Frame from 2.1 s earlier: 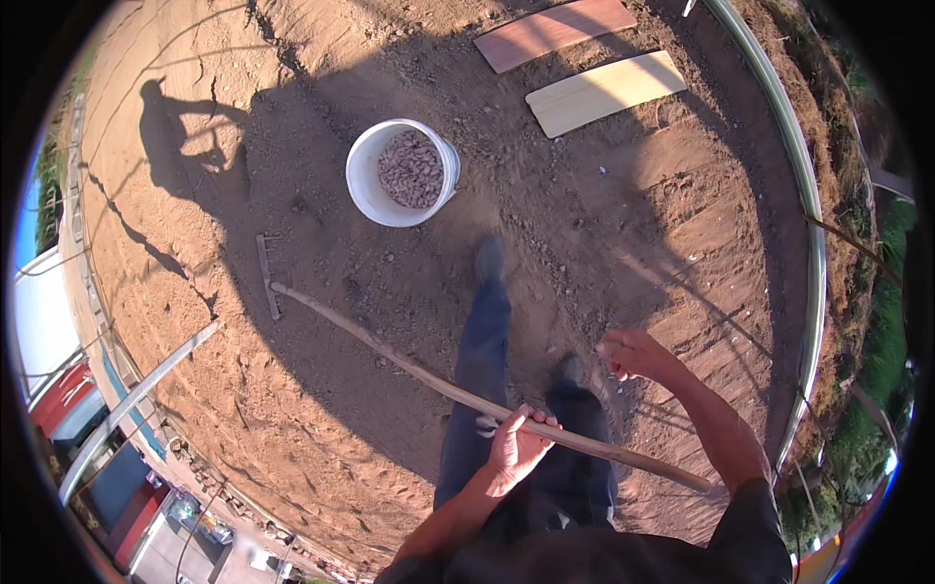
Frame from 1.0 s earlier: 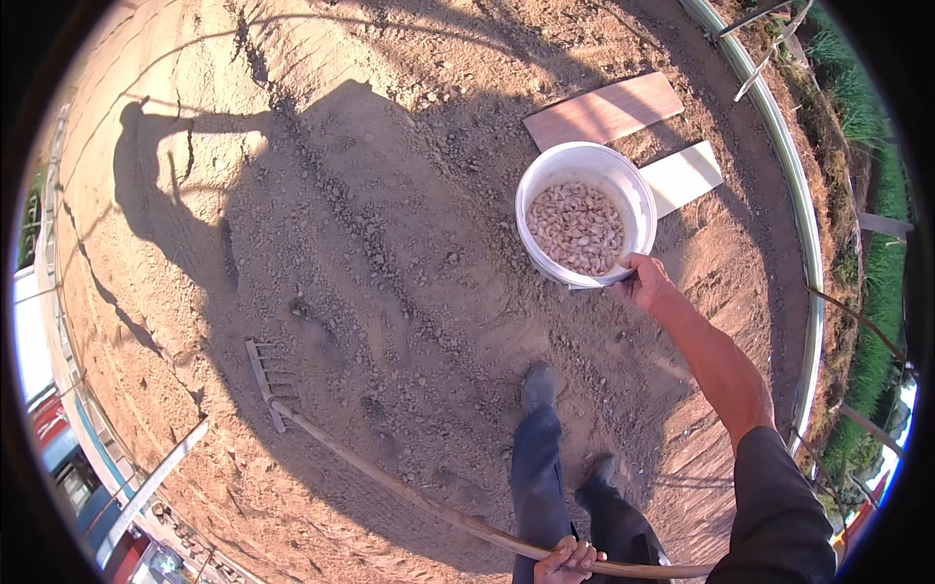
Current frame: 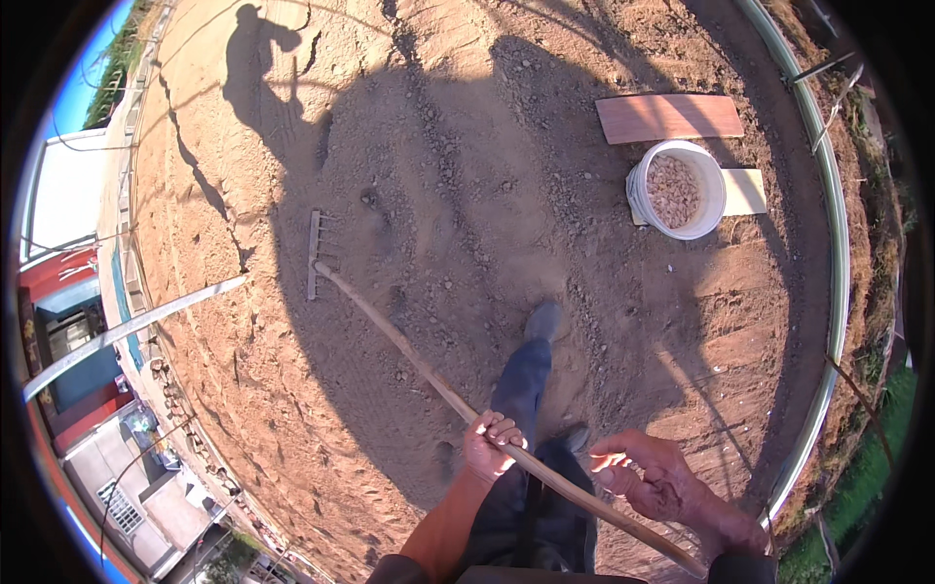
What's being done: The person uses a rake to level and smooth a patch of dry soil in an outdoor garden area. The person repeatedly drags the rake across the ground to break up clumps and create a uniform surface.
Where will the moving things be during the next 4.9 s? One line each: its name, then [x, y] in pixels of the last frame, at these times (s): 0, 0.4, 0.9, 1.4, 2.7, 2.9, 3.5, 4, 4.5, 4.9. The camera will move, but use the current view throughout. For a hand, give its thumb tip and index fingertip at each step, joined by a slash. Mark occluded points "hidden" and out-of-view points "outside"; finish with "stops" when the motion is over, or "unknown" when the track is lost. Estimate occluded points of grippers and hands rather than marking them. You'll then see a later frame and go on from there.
rake with long wooden handle: [446, 391] [459, 378] [348, 238] [394, 266] [440, 247] [376, 247] [428, 326] [529, 411] [500, 416] [385, 381]
left hand: [495, 411]/[494, 428] [542, 424]/[535, 444] [396, 240]/[401, 258] [458, 292]/[443, 288] [486, 276]/[477, 288] [418, 262]/[415, 273] [473, 355]/[457, 360] [596, 499]/[585, 503] [573, 508]/[567, 515] [426, 405]/[421, 410]
right hand: [606, 498]/[608, 465] [669, 540]/[674, 527] [507, 353]/[519, 333] [571, 445]/[580, 430] [613, 455]/[618, 444] [550, 418]/[553, 405] [594, 522]/[600, 512] outside outside [516, 542]/[523, 534]

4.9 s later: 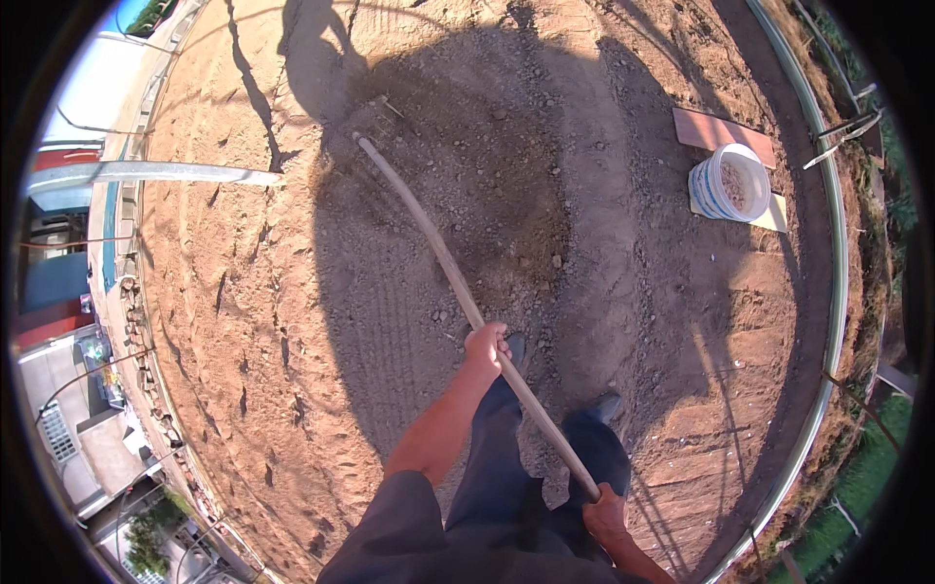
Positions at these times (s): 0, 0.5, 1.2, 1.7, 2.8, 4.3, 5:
rake with long wooden handle: [459, 285] [406, 251] [566, 425] [602, 509] [442, 410] [508, 512] [545, 518]
left hand: [500, 322]/[493, 329] [439, 261]/[428, 268] [601, 482]/[588, 483] [651, 559]/[646, 566] [461, 401]/[450, 403] [533, 509]/[529, 510] [583, 559]/[572, 562]
right hand: [589, 501]/[596, 491] [497, 459]/[504, 452] outside outside [531, 541]/[534, 534] [592, 579]/[593, 571] outside

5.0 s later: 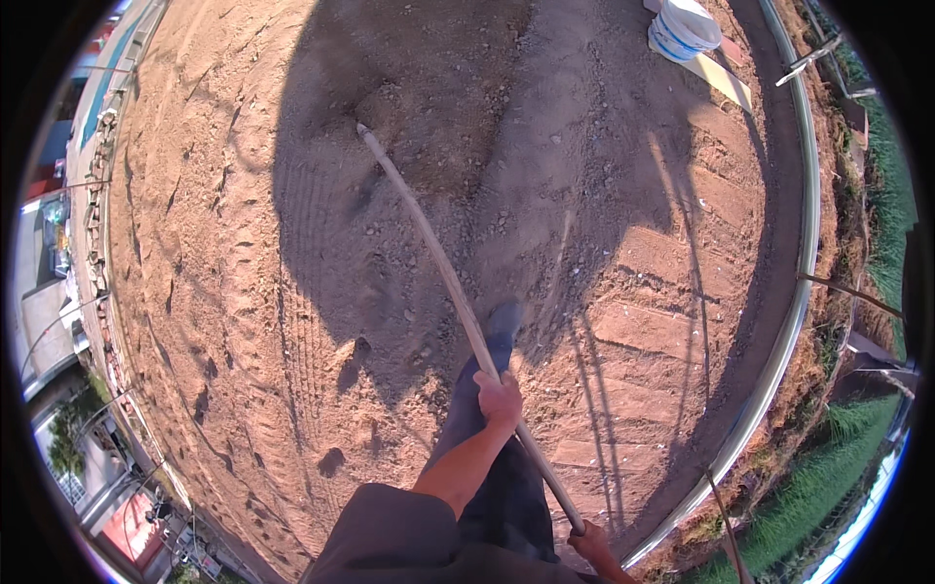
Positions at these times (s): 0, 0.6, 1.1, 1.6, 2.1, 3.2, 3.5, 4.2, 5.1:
rake with long wooden handle: [454, 289] [524, 374] [405, 297] [425, 311] [483, 403] [531, 249] [537, 166] [544, 118] [545, 10]
left hand: [504, 374]/[486, 379] [604, 497]/[596, 503] [447, 324]/[440, 332] [462, 339]/[456, 352] [532, 483]/[524, 489] [591, 365]/[580, 376] [573, 267]/[563, 273] [583, 197]/[573, 200] [594, 53]/[587, 62]
right hand: [569, 539]/[574, 534] outside [557, 485]/[562, 477] [557, 519]/[564, 507] outside [579, 540]/[585, 532] [581, 464]/[582, 460] [611, 407]/[613, 403] [662, 251]/[666, 252]

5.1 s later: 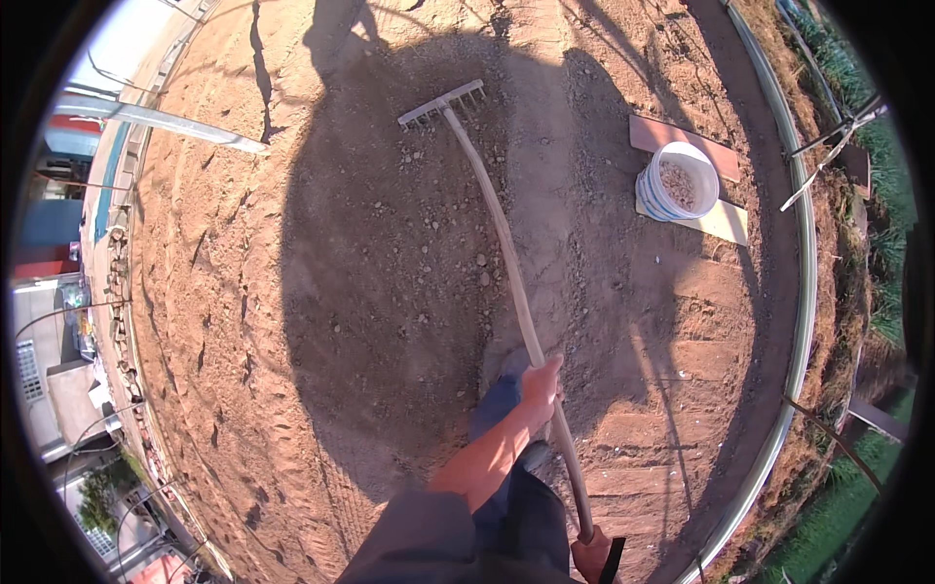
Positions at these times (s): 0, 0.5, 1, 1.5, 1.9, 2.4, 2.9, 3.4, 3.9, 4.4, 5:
rake with long wooden handle: [514, 277] [461, 296] [377, 249] [442, 375] [386, 323] [462, 325] [512, 348] [466, 214] [520, 373] [498, 413] [480, 501]
left hand: [560, 357]/[552, 368] [518, 362]/[512, 372] [399, 271]/[385, 277] [492, 412]/[484, 418] [414, 334]/[410, 341] [496, 350]/[492, 364] [562, 433]/[552, 440] [497, 253]/[493, 268] [576, 480]/[564, 482] [519, 433]/[498, 430] [496, 517]/[483, 511]
right hand: [576, 544]/[584, 538] [579, 540]/[581, 535] [470, 444]/[483, 430] [613, 579]/[621, 567] [544, 518]/[553, 506] [602, 574]/[612, 567] outside [515, 436]/[526, 429] outside outside outside

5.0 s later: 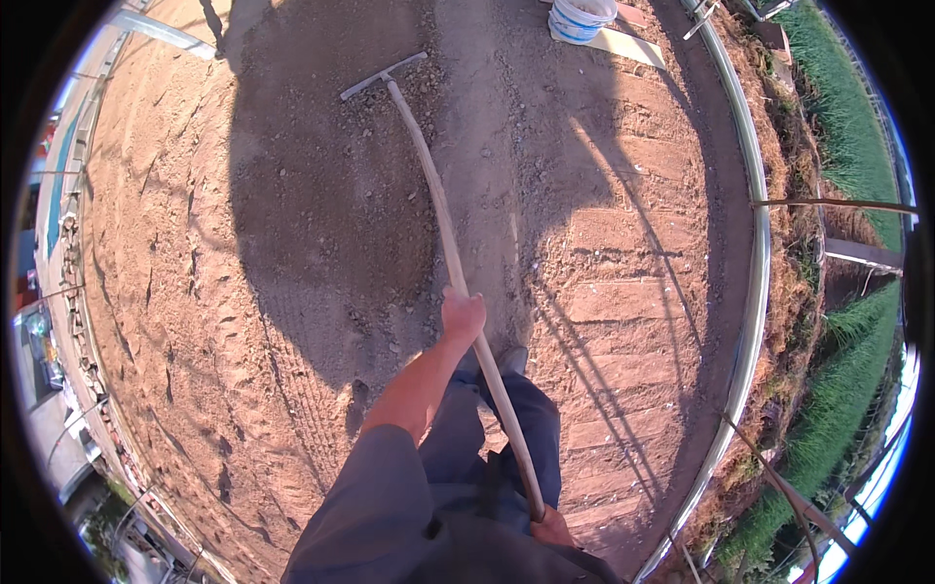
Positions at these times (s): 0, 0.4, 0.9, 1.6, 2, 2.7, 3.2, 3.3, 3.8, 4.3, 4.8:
rake with long wooden handle: [451, 255] [466, 331] [408, 356] [424, 433] [409, 468] [228, 325] [212, 321] [221, 333] [293, 376] [399, 452] [455, 489]
left hand: [478, 296]/[459, 298] [485, 354]/[473, 351] [426, 380]/[424, 379] [447, 516]/[440, 515] [460, 556]/[453, 558] [273, 359]/[274, 365] [248, 343]/[230, 321] [255, 345]/[237, 324] [320, 399]/[307, 388] [434, 486]/[419, 478] [508, 560]/[502, 562]
right hand: [531, 523]/[532, 519] [517, 562]/[520, 558] [432, 576]/[437, 574] outside outside [292, 454]/[299, 451] [252, 450]/[258, 447] [266, 481]/[275, 478] [382, 571]/[389, 566] outside outside

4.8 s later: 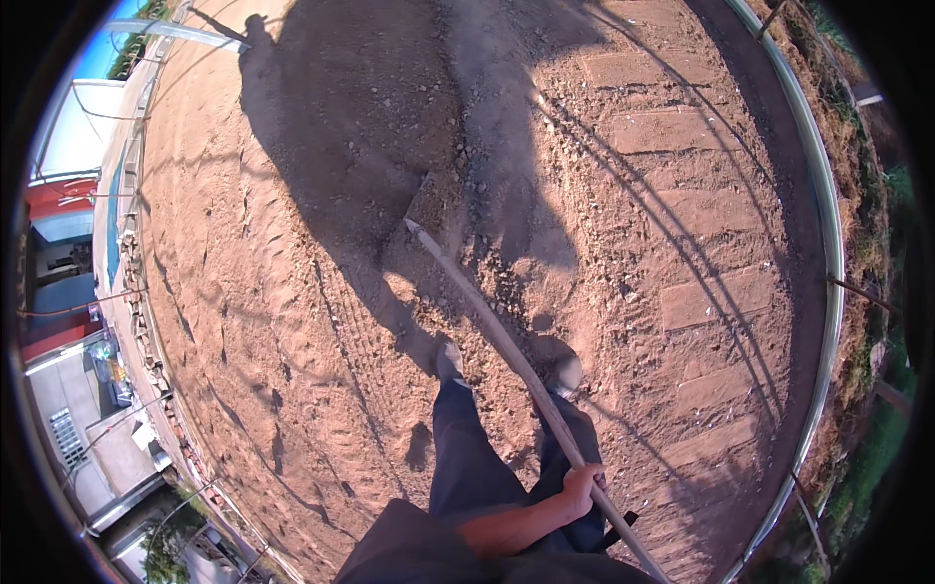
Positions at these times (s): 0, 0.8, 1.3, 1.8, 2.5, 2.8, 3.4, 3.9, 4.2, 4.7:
rake with long wooden handle: [522, 366] [384, 157] [443, 247] [514, 345] [361, 316] [457, 364] [573, 425] [549, 388] [527, 405] [427, 395]
left hand: [605, 466]/[595, 471] [441, 217]/[443, 228] [470, 258]/[456, 259] [564, 451]/[555, 451] [382, 303]/[381, 309] [495, 388]/[482, 395] [656, 510]/[653, 524] [597, 458]/[593, 468] [610, 494]/[605, 503] [464, 404]/[463, 416]
right hand: outside [424, 271]/[435, 273] [529, 538]/[542, 529] outside [516, 528]/[525, 523] [639, 552]/[643, 549] outside outside outside [607, 557]/[615, 550]

